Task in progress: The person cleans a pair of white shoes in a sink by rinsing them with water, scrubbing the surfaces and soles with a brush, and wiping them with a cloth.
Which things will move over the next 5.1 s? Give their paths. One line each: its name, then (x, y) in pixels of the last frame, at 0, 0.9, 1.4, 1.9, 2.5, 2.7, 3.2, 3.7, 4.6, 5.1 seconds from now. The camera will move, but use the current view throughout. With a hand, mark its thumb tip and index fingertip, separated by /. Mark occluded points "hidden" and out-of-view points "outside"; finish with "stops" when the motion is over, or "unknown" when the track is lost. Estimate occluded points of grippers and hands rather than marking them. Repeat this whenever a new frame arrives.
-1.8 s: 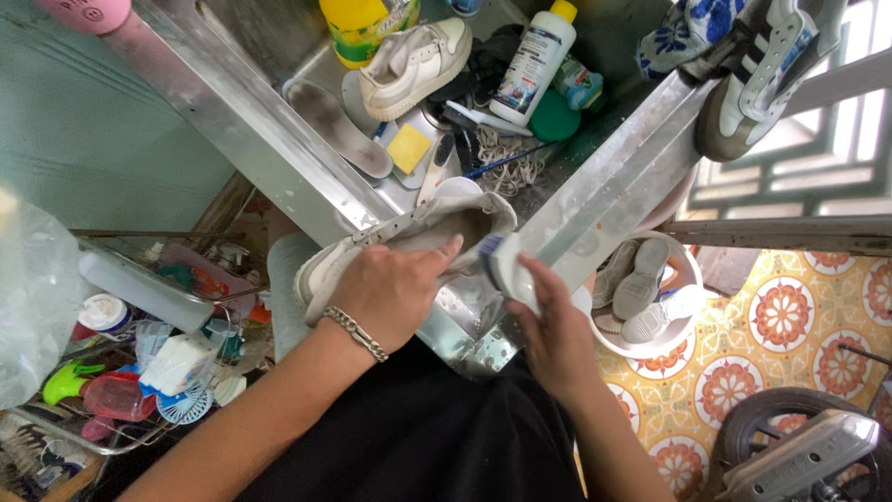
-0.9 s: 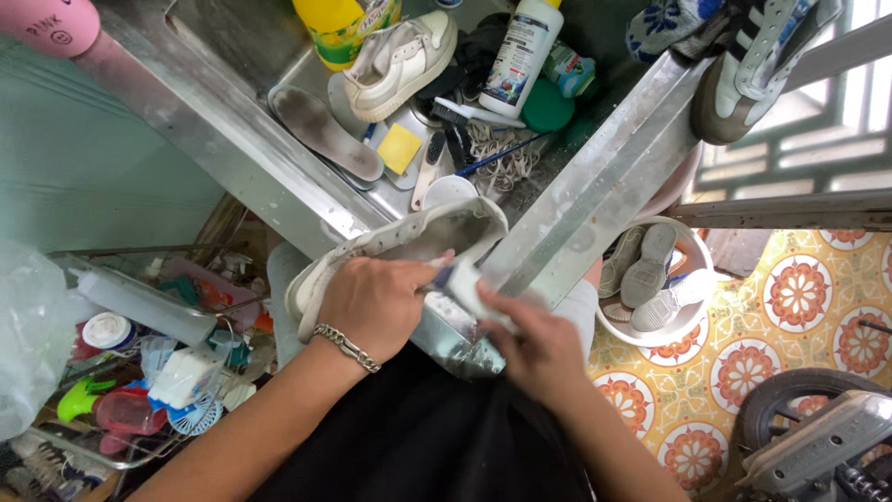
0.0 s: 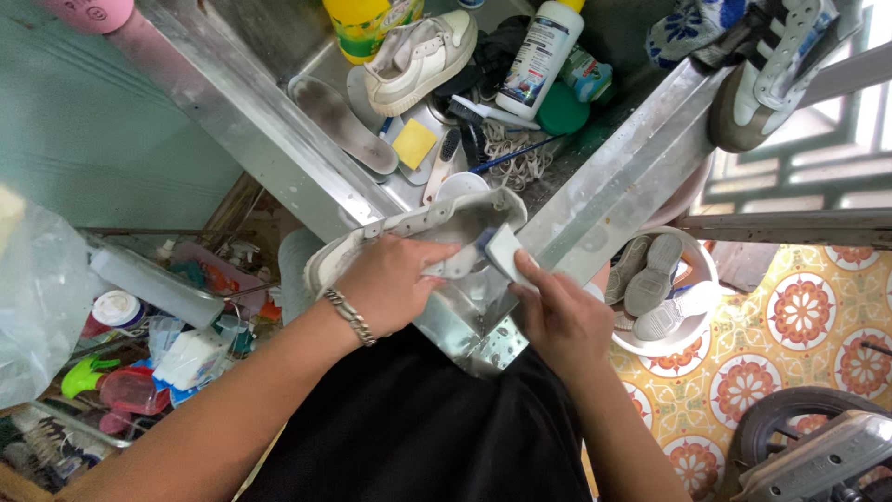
white sneaker: (413, 245) (419, 243) (421, 245) (423, 244) (442, 267) (440, 265) (441, 275) (441, 274) (438, 281) (438, 284)
white scrub brush with blue bristles: (507, 257) (493, 254) (504, 242) (494, 256) (534, 238) (506, 253) (487, 265) (467, 273) (523, 247) (479, 277)
left hand: (443, 274)/(458, 253) (451, 264)/(461, 256) (461, 263)/(464, 257) (456, 263)/(461, 254) (470, 287)/(476, 247) (470, 287)/(481, 247) (471, 288)/(484, 254) (474, 289)/(487, 247) (468, 299)/(475, 264) (478, 297)/(484, 275)
right hand: (508, 290)/(509, 255) (496, 297)/(500, 268) (502, 283)/(508, 257) (508, 290)/(513, 259) (533, 283)/(539, 246) (523, 288)/(528, 252) (510, 303)/(517, 265) (502, 313)/(503, 272) (536, 287)/(537, 250) (509, 308)/(508, 267)

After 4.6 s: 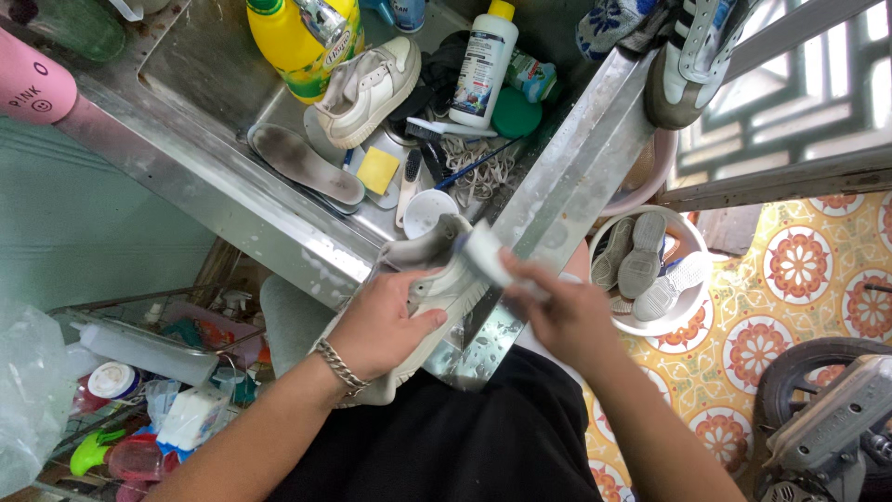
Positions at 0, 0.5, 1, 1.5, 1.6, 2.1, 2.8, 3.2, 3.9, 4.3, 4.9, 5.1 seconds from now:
white sneaker: (411, 304) (410, 308) (408, 307) (398, 317) (397, 316) (286, 264) (289, 264) (391, 290) (424, 301) stops
white scrub brush with blue bristles: (486, 257) (444, 295) (441, 299) (474, 282) (451, 291) (445, 199) (444, 204) (446, 242) (455, 266) (453, 270) (466, 272) (443, 283)
left hand: (442, 317)/(445, 280) (449, 314)/(454, 290) (451, 319)/(459, 281) (433, 327)/(439, 285) (438, 320)/(444, 276) (340, 271)/(339, 249) (349, 277)/(345, 251) (422, 287)/(422, 262) (457, 291)/(460, 266) (459, 295)/(464, 275) (460, 305)/(464, 270) (459, 299)/(462, 260)
right hand: (505, 293)/(500, 258) (480, 320)/(469, 282) (484, 321)/(462, 293) (500, 307)/(477, 277) (483, 314)/(463, 288) (470, 226)/(464, 203) (471, 227)/(465, 214) (474, 276)/(465, 229) (476, 312)/(470, 267) (483, 301)/(473, 257) (501, 292)/(482, 257) (488, 300)/(468, 270)

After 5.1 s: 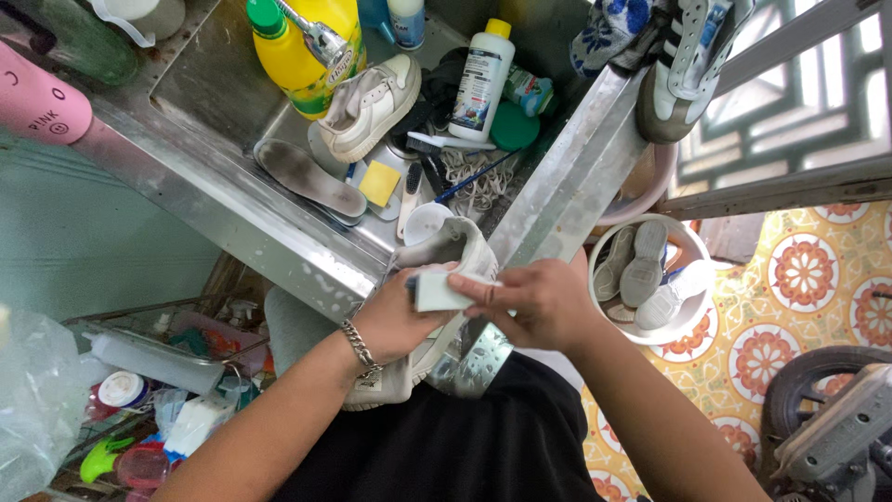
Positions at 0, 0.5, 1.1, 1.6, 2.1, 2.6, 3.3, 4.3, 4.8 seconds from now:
white sneaker: (421, 312) (420, 307) (410, 308) (418, 303) (422, 309) (426, 307) (413, 314) (341, 293) (332, 315)
white scrub brush with blue bristles: (442, 291) (488, 244) (465, 257) (473, 270) (462, 306) (446, 333) (596, 231) (465, 219) (497, 340)
left hand: (458, 307)/(460, 268) (449, 308)/(450, 273) (462, 319)/(458, 270) (398, 225)/(466, 256) (441, 247)/(461, 287) (446, 246)/(460, 284) (409, 353)/(423, 314) (350, 384)/(356, 349) (313, 320)/(345, 281)
right hand: (487, 307)/(465, 278) (498, 278)/(487, 264) (486, 306)/(472, 268) (487, 311)/(472, 273) (490, 322)/(473, 293) (484, 346)/(463, 320) (590, 264)/(606, 226) (375, 269)/(393, 255) (443, 313)/(444, 332)

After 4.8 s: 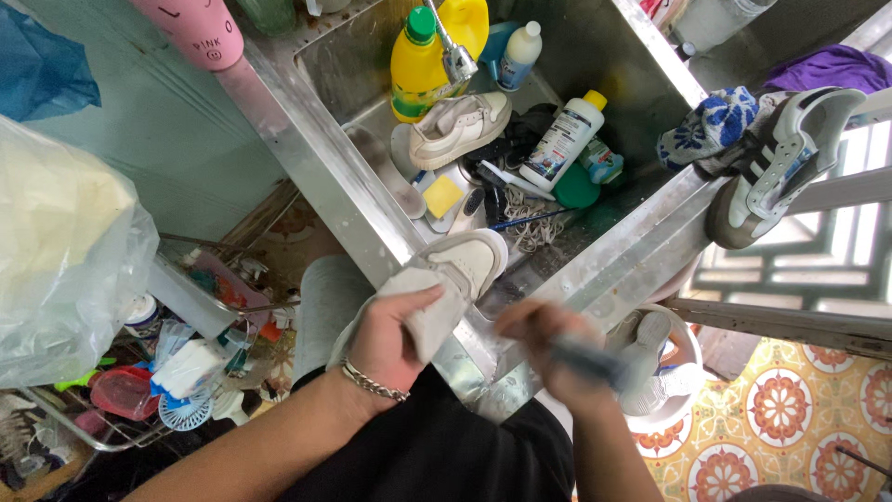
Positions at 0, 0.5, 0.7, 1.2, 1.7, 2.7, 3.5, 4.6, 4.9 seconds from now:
white sneaker: (435, 290) (442, 288) (433, 285) (444, 279) (498, 283) (516, 279) stops
white scrub brush with blue bristles: (592, 363) (576, 287) (571, 262) (560, 212) (523, 297) (505, 334) (568, 295) (524, 335) (532, 328)
left hand: (425, 287)/(450, 265) (400, 307)/(442, 266) (389, 269)/(435, 257) (422, 287)/(452, 260) (508, 274)/(535, 273) (494, 258)/(546, 268) (502, 269)/(536, 274) (504, 293)/(518, 294) (503, 295)/(522, 294)
right hand: (551, 323)/(537, 340) (497, 267)/(504, 263) (492, 260)/(500, 259) (576, 260)/(575, 217) (533, 333)/(543, 284) (522, 352)/(515, 314) (575, 317)/(590, 278) (535, 358)/(529, 328) (551, 346)/(541, 318)

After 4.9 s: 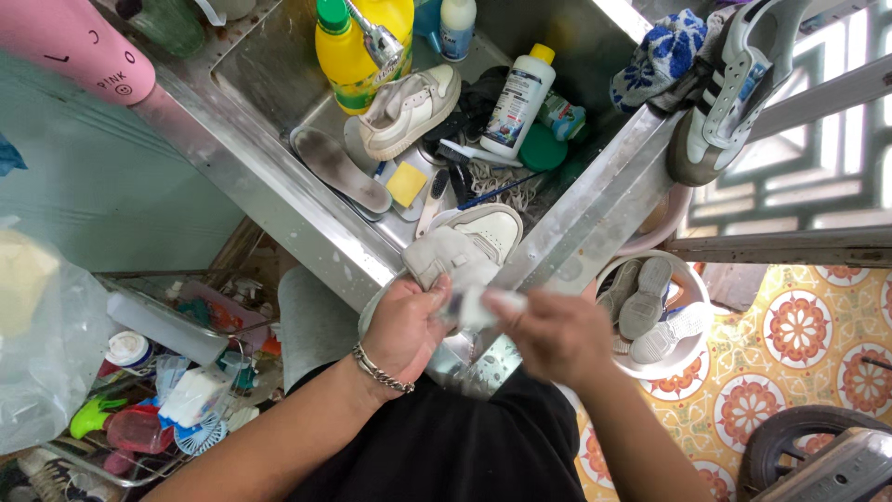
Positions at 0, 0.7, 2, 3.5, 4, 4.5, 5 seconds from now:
white sneaker: (453, 265) (453, 264) (449, 276) (450, 286) (449, 283) (448, 282) (376, 277)
white scrub brush with blue bristles: (477, 307) (463, 314) (498, 254) (487, 255) (463, 287) (449, 304) (458, 253)
left hand: (444, 278)/(465, 273) (443, 277)/(464, 281) (455, 304)/(470, 289) (464, 315)/(478, 286) (462, 324)/(478, 294) (463, 323)/(479, 284) (355, 344)/(376, 273)
right hand: (501, 321)/(481, 296) (485, 348)/(467, 314) (511, 285)/(505, 249) (505, 282)/(490, 242) (494, 302)/(468, 269) (481, 316)/(461, 296) (477, 254)/(475, 247)

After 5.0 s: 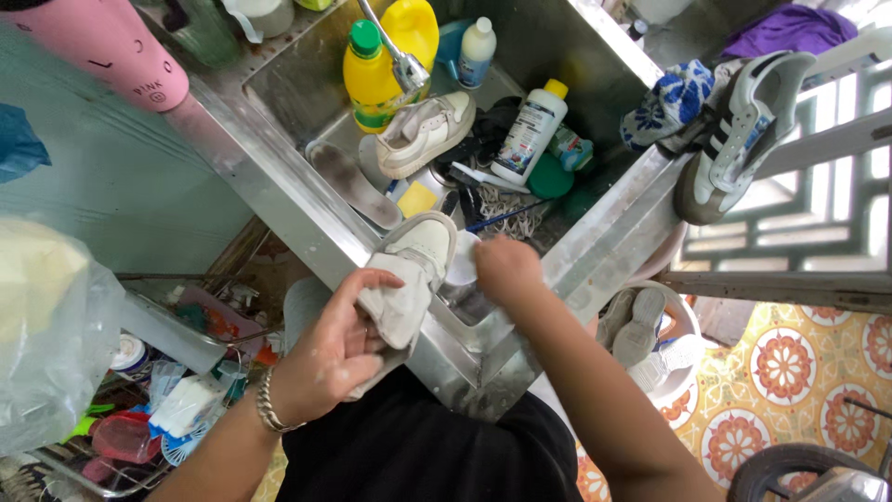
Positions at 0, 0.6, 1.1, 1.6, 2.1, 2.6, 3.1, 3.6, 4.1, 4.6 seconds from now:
white sneaker: (401, 290) (370, 291) (410, 323) (430, 322) (432, 320) (433, 322) (435, 323) (436, 326) (438, 317) (434, 304)
white scrub brush with blue bristles: (473, 269) (479, 227) (470, 233) (506, 234) (471, 264) (488, 243) (527, 238) (511, 245) (479, 260) (467, 277)
left hand: (379, 354)/(402, 286) (376, 212)/(375, 204) (446, 260)/(455, 242) (465, 270)/(471, 261) (471, 265)/(480, 248) (475, 269)/(486, 259) (471, 270)/(477, 262) (467, 271)/(477, 257) (453, 258)/(478, 226) (445, 240)/(468, 222)
right hand: (485, 270)/(483, 263) (501, 255)/(494, 234) (483, 266)/(484, 214) (512, 247)/(505, 205) (486, 276)/(479, 244) (505, 257)/(501, 225) (527, 255)/(527, 217) (515, 262)/(515, 222) (495, 281)/(504, 252) (475, 300)/(481, 259)

